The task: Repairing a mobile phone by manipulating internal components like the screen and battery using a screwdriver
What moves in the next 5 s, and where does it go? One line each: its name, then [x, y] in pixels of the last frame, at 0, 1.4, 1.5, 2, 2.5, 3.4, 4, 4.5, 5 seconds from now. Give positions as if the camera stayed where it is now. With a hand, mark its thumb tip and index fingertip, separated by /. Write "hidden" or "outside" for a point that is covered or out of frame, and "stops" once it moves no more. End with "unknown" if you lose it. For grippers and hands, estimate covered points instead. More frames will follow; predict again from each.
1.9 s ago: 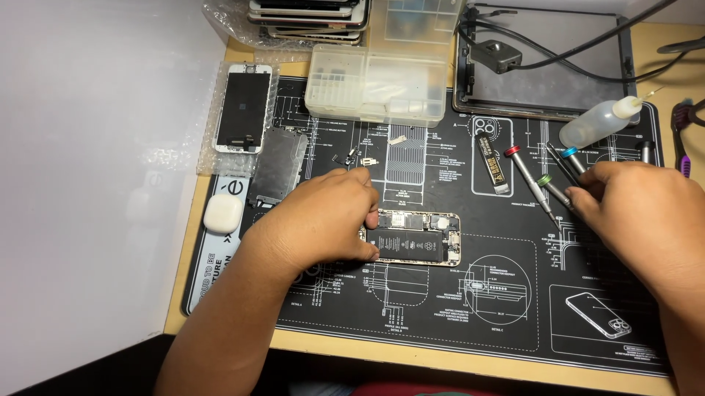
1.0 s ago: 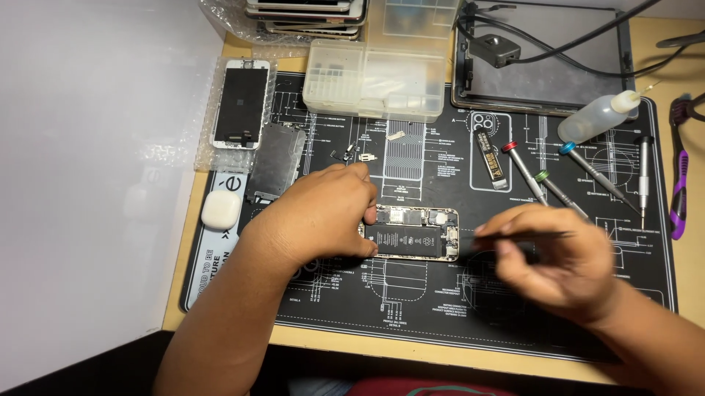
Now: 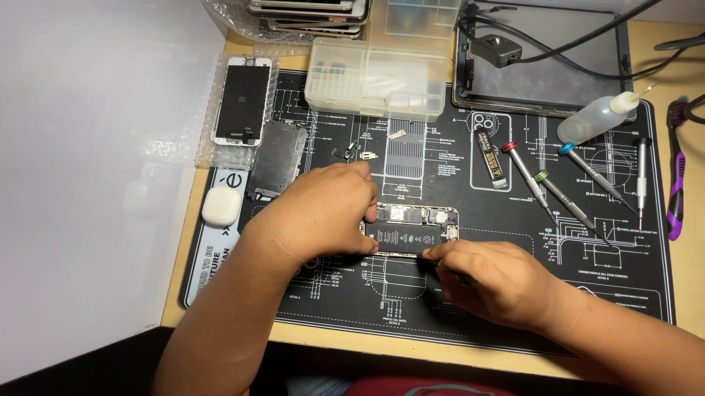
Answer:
thin dark metal pry tool: [460, 277] [441, 318] [441, 318] [437, 316] [445, 313] [435, 318] [446, 312] [463, 282] [476, 286]
left hand: [372, 256]/[365, 227] [370, 250]/[361, 227] [371, 251]/[360, 227] [367, 241]/[355, 226] [371, 247]/[358, 225] [363, 245]/[363, 223] [368, 246]/[352, 225] [372, 240]/[352, 231] [369, 239]/[373, 222]
right hand: [440, 289]/[446, 265] [434, 297]/[431, 292] [430, 294]/[432, 292] [442, 318]/[411, 295] [436, 299]/[416, 275] [438, 303]/[405, 280] [445, 286]/[420, 267] [453, 263]/[431, 238] [457, 268]/[440, 246]

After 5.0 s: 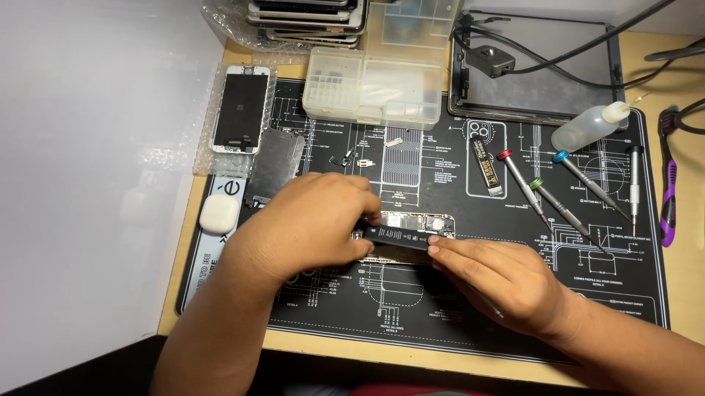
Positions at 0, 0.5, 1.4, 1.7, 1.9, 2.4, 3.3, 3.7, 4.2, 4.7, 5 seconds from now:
black phone battery: [401, 236] [420, 197] [327, 79] stops
thin dark metal pry tool: [474, 291] [531, 318] [559, 212] [570, 181] [571, 180] [545, 182] [532, 165] stops
red-capped screwdriver: [523, 187] [523, 187] [523, 187] [523, 187] [523, 187] [523, 187] [523, 187] [523, 187] [523, 187] [511, 179] [508, 178]
left hand: [367, 245]/[371, 227] [378, 197]/[384, 197] [324, 107]/[313, 91] [321, 102]/[311, 89] [319, 100]/[307, 91] [316, 100]/[307, 93] [374, 282]/[383, 205] [362, 276]/[379, 212] [367, 273]/[384, 212] [370, 280]/[388, 211] [355, 277]/[369, 210]
right hand: [455, 274]/[438, 252] [489, 298]/[493, 290] [505, 214]/[519, 171] [577, 209]/[575, 182] [579, 207]/[589, 205] [565, 198]/[567, 205] [527, 188]/[535, 189] [508, 203]/[524, 199] [521, 187]/[533, 176] [509, 178]/[520, 176] [507, 175]/[517, 173]

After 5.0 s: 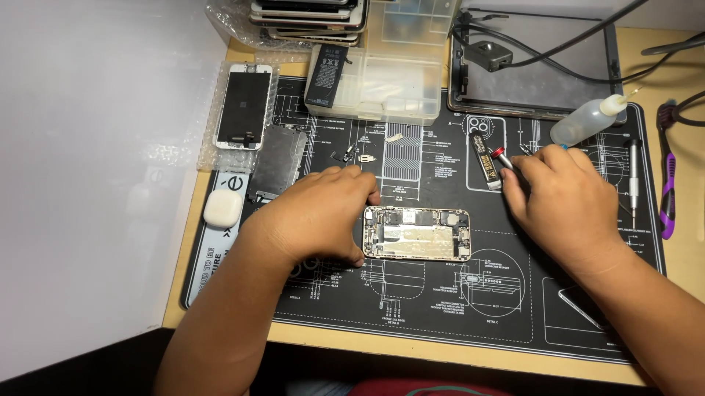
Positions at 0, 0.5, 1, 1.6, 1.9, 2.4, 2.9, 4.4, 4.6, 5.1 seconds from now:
open phone chassis: [418, 233] [417, 234] [417, 234] [417, 234] [417, 233] [421, 234] [433, 238] [429, 241] [427, 241] [414, 244]
green-capped screwdriver: hidden hidden hidden [550, 184] [546, 182] [558, 196] [510, 224] [413, 225] [412, 225] [400, 228]
red-capped screwdriver: [508, 165] [503, 165] [522, 175] [503, 180] stops
left hand: [358, 270]/[372, 205] [359, 266]/[376, 206] [358, 268]/[375, 207] [359, 268]/[376, 207] [361, 275]/[375, 208] [367, 269]/[379, 210] [378, 272]/[392, 211] [375, 253]/[384, 212] [374, 253]/[383, 212] [382, 235]/[387, 209]
right hand: [508, 171]/[518, 169] [509, 167]/[516, 169] [547, 153]/[545, 145] [546, 192]/[568, 195] [551, 188]/[570, 196] [556, 203]/[538, 192] [507, 236]/[547, 214] [406, 229]/[420, 218] [404, 229]/[418, 216] [402, 234]/[403, 224]

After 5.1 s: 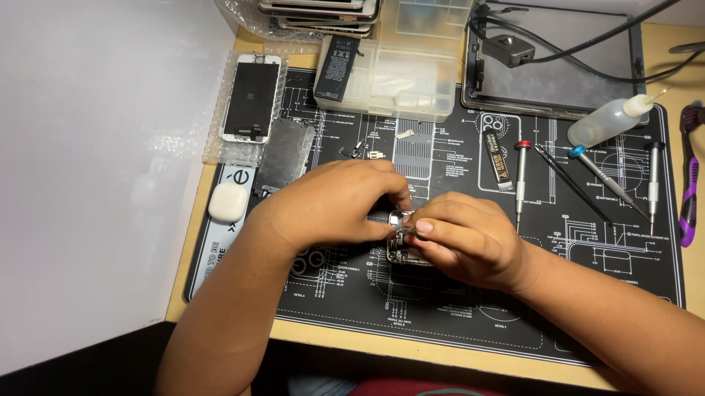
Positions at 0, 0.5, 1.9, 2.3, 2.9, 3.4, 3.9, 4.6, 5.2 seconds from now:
open phone chassis: [424, 245] [415, 256] stops
left hand: [390, 234]/[397, 207] [395, 238]/[403, 235] [396, 233]/[405, 232] [400, 238]/[410, 233] [390, 230]/[398, 229] [392, 228]/[401, 227] [392, 226]/[399, 225] [388, 220]/[389, 218] [387, 220]/[390, 217]
right hand: [413, 235]/[415, 225] [411, 239]/[410, 229] [412, 239]/[419, 223] [415, 236]/[421, 221] [410, 240]/[424, 225] [413, 232]/[424, 212] [413, 240]/[432, 216] [414, 233]/[433, 210] [413, 235]/[428, 211]

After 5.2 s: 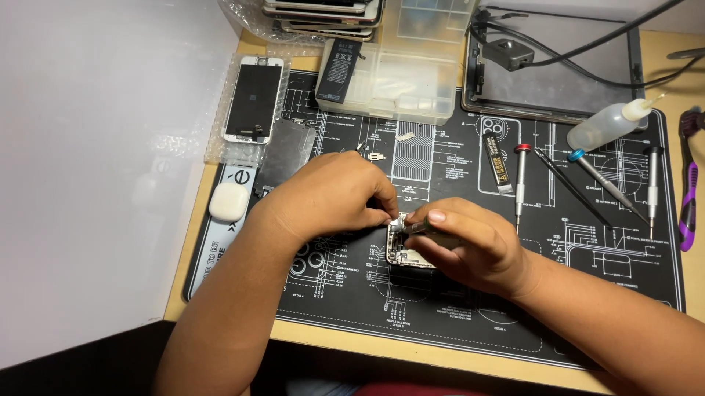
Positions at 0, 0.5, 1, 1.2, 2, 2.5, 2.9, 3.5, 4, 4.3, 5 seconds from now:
green-capped screwdriver: [420, 227] [433, 213] [438, 202] [452, 198] [460, 214] [471, 201] [488, 158] [547, 187] hidden hidden hidden
red-capped screwdriver: [520, 185] [520, 185] [520, 185] [520, 185] [520, 185] [520, 185] [520, 185] [520, 185] [520, 185] [507, 165] [516, 158]
left hand: [386, 221]/[389, 217] [385, 226]/[392, 222] [397, 221]/[400, 216] [398, 216]/[398, 214] [403, 104]/[407, 102] [413, 102]/[415, 94] [394, 94]/[396, 90] [377, 192]/[375, 197] [371, 224]/[364, 223] stops
right hand: [411, 235]/[426, 210] [431, 226]/[465, 188] [429, 216]/[469, 174] [439, 215]/[486, 176] [452, 220]/[503, 202] [462, 213]/[521, 194] [487, 178]/[510, 142] [564, 209]/[577, 217] [515, 179]/[550, 196] [516, 177]/[542, 194] [522, 178]/[538, 179]

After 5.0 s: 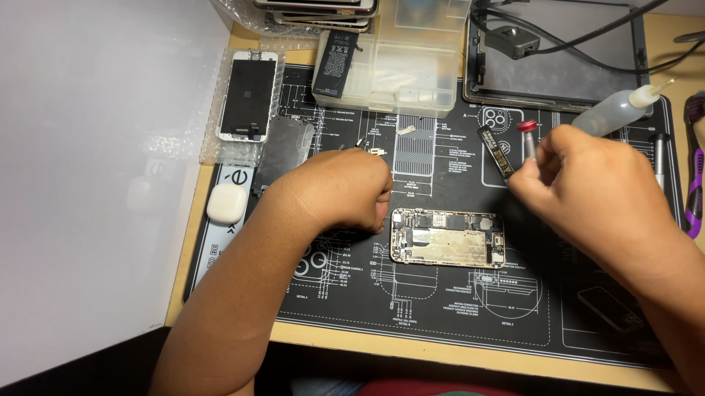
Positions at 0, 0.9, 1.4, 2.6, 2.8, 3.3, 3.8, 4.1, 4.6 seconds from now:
red-capped screwdriver: [530, 152] [516, 166] [485, 191] [474, 196] [478, 196] [482, 192] [485, 192] [484, 190] [486, 186]
left hand: [370, 222]/[367, 223] [373, 225]/[368, 221] [376, 235]/[360, 219] stops
right hand: [528, 171]/[544, 170] [490, 190]/[557, 118] [462, 209]/[503, 160] [465, 205]/[486, 166] [462, 207]/[490, 169] [462, 206]/[489, 171] [464, 205]/[492, 167] [464, 206]/[491, 166] [470, 203]/[501, 155]

